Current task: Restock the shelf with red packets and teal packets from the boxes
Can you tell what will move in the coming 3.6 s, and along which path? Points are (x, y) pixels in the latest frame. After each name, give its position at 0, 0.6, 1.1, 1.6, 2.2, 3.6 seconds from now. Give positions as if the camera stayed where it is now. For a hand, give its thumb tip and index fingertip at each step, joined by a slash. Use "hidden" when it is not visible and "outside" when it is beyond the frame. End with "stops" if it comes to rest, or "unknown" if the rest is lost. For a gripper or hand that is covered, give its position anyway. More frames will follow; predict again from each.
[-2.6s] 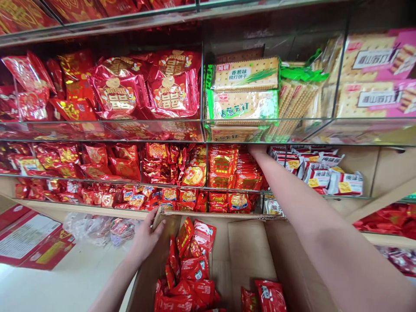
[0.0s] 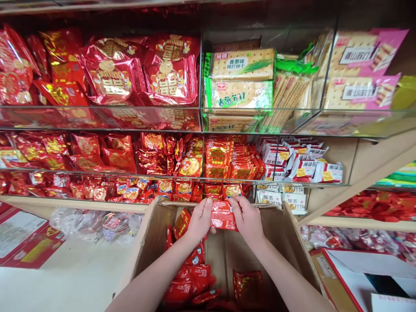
stack of small red snack packets: (223, 216) (222, 220) (222, 222) (222, 223) (222, 223) (223, 227)
left hand: (214, 201)/(218, 210) (213, 205)/(219, 206) (213, 207)/(218, 207) (213, 209)/(217, 206) (212, 208)/(217, 206) (213, 212)/(217, 206)
right hand: (232, 201)/(228, 202) (232, 205)/(228, 209) (232, 208)/(229, 210) (232, 209)/(228, 213) (233, 210)/(228, 213) (234, 213)/(230, 214)

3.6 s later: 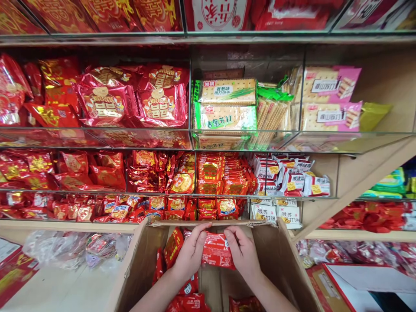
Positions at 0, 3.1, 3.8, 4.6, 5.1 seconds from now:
small red and gold snack packet: (246, 305) (246, 305) (246, 305) (232, 270) (222, 244)
left hand: (206, 234)/(211, 225) (185, 216)/(189, 211) (185, 216)/(189, 212) (185, 219)/(189, 214) (216, 227)/(220, 226)
right hand: (228, 233)/(225, 235) (234, 148)/(235, 143) (231, 151)/(230, 147) unknown

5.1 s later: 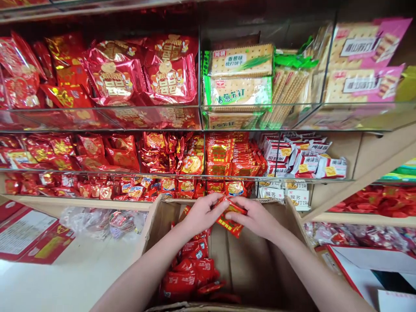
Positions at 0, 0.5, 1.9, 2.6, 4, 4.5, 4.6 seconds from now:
small red and gold snack packet: hidden hidden hidden hidden (204, 243) (228, 208) (231, 206)
left hand: (224, 203)/(228, 203) (217, 200)/(219, 205) (194, 187)/(194, 191) (195, 188)/(194, 191) (196, 190)/(196, 191) (223, 200)/(223, 198) (225, 197)/(224, 196)
right hand: (230, 214)/(226, 209) (237, 199)/(238, 206) (238, 134)/(238, 127) (239, 137)/(240, 133) (204, 250)/(203, 252) (241, 200)/(243, 207) (244, 197)/(243, 202)

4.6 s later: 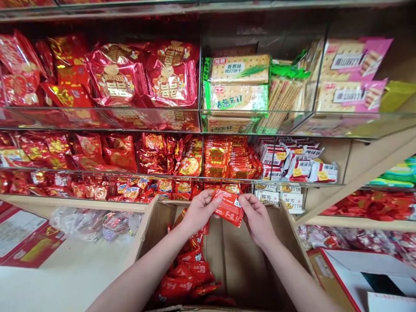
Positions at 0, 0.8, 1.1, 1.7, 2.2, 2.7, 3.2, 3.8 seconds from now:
left hand: (222, 198)/(221, 197) (236, 226)/(247, 212) (218, 196)/(216, 183) (217, 198)/(220, 206) (227, 213)/(222, 198) (222, 209)/(215, 208) (222, 207)/(218, 198) (222, 206)/(219, 197)
right hand: (241, 198)/(240, 203) (239, 216)/(240, 202) (243, 206)/(240, 199) (237, 208)/(242, 211) (238, 208)/(241, 208) (240, 209)/(238, 205) stops

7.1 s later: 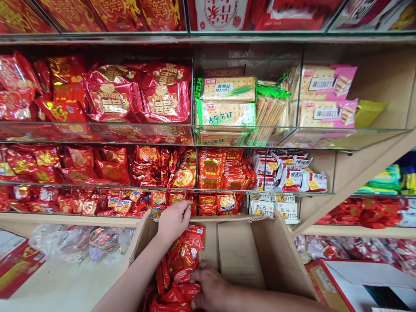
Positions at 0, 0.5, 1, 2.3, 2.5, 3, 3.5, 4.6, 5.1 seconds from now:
small red and gold snack packet: (190, 291) (217, 217) (221, 217) (218, 216) (216, 228) (240, 162) hidden (233, 157) (234, 157)
left hand: (188, 208)/(193, 204) (208, 209)/(209, 214) (204, 208)/(213, 221) (215, 221)/(212, 215) (215, 223)/(213, 217) (201, 225)/(202, 223) (199, 233)/(201, 234) (203, 242)/(205, 246) (202, 243)/(204, 246)
right hand: outside/(189, 289) (223, 215)/(223, 214) (235, 214)/(229, 217) (224, 230)/(223, 216) (223, 236)/(218, 224) (249, 167)/(242, 155) unknown

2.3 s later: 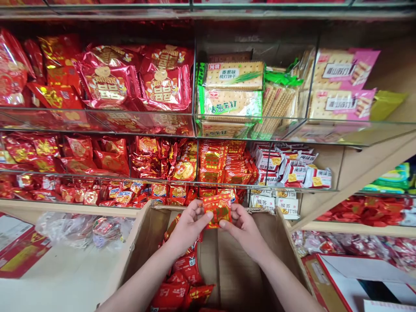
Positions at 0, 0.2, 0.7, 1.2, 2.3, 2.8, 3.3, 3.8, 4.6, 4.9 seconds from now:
small red and gold snack packet: (217, 210) (215, 221) (241, 156) hidden (235, 151) stops
small red and gold snack packet: (194, 228) (194, 228) (194, 228) (194, 228) (194, 228) (194, 228) (194, 228) (201, 239) (213, 239) (225, 240)
left hand: (214, 214)/(212, 208) (214, 216)/(212, 210) (200, 218)/(201, 215) (198, 226)/(200, 227) (202, 234)/(203, 237) (201, 235)/(203, 238) (188, 232)/(193, 222) (187, 231)/(200, 221) (204, 230)/(208, 227) (206, 220)/(217, 219)
right hand: (223, 223)/(223, 209) (222, 229)/(217, 217) (251, 161)/(244, 148) unknown

